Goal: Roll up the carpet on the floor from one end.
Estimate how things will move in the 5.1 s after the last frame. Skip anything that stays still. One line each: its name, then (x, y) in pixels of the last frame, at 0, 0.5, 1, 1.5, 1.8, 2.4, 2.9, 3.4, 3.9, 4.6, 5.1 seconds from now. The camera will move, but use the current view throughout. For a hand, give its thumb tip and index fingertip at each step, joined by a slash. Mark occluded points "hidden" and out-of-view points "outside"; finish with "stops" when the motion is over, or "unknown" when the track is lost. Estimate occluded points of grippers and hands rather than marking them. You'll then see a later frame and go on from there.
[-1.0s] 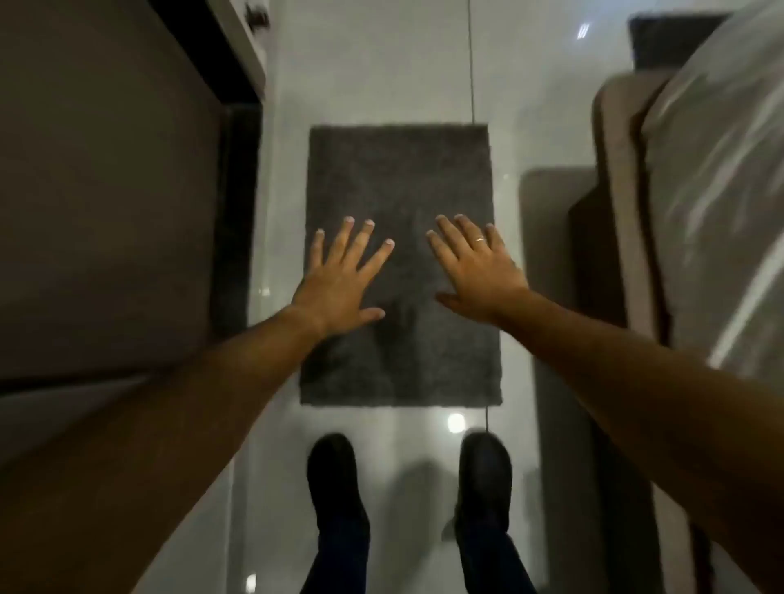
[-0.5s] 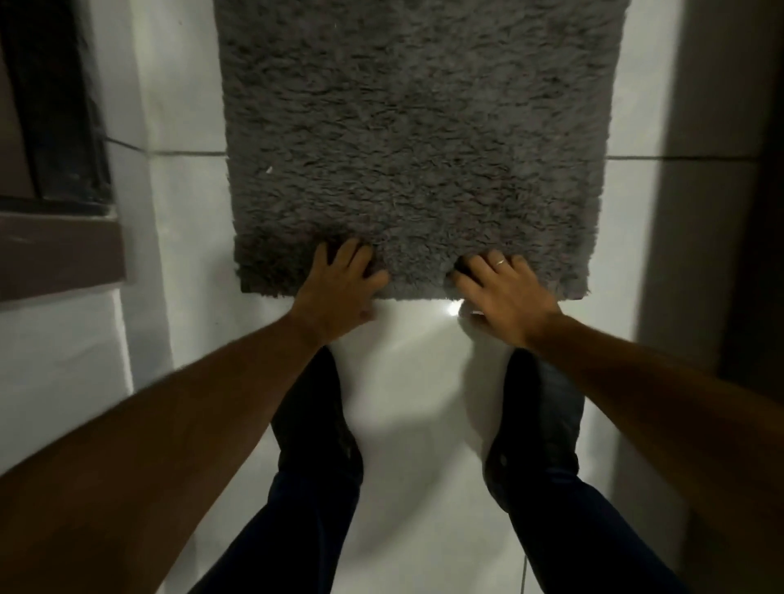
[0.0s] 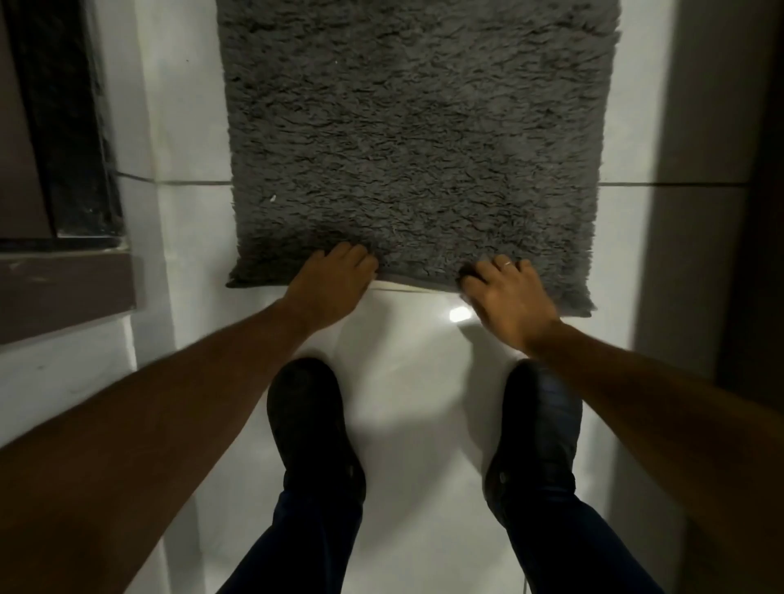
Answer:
gray shaggy carpet with cream backing: (414, 135) (419, 125) (415, 124) (419, 106) (419, 101) (419, 79) (417, 146) (420, 103) (423, 191) (427, 145) (419, 257)
left hand: (363, 275)/(360, 269) (368, 286)/(356, 254) (351, 256)/(357, 238) (374, 294)/(359, 240) (382, 273)/(363, 180) (352, 213)/(333, 171) (364, 342)/(355, 271) (348, 263)/(337, 169) (346, 326)/(350, 274) (366, 252)/(347, 158) (363, 336)/(358, 262)
right hand: (478, 296)/(469, 280) (478, 256)/(479, 242) (485, 260)/(483, 240) (482, 226)/(486, 214) (448, 259)/(478, 186) (480, 207)/(496, 169) (474, 292)/(481, 258) (455, 235)/(498, 141) (473, 331)/(487, 277) (461, 229)/(504, 148) (475, 332)/(486, 267)

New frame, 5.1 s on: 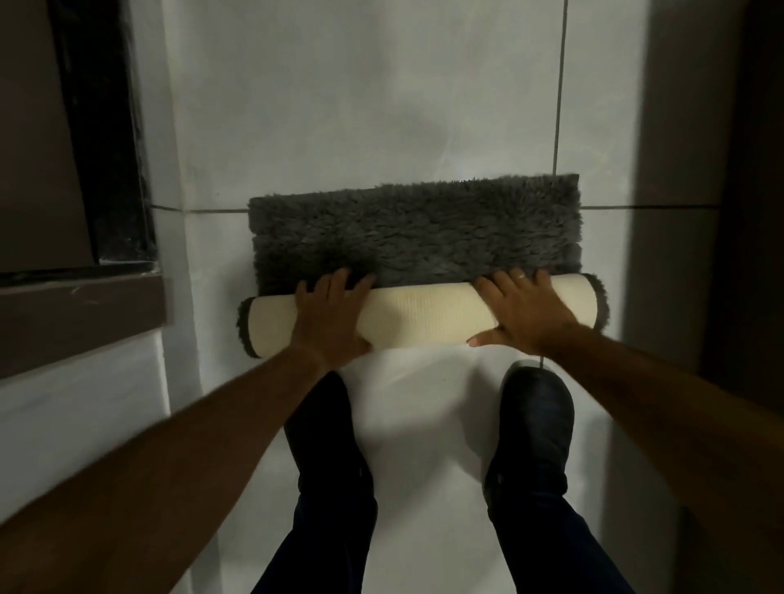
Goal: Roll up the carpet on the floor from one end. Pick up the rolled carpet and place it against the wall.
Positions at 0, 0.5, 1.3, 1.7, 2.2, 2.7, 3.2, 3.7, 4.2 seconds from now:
gray shaggy carpet with cream backing: (420, 276) (420, 232) (414, 256) (431, 139) hidden hidden hidden hidden hidden
left hand: (370, 348)/(365, 281) (395, 235)/(368, 176) (397, 291)/(362, 237) (324, 37)/(192, 66) unknown
right hand: (471, 343)/(481, 284) (448, 267)/(477, 192) (393, 291)/(394, 216) (435, 183)/(464, 131) unknown

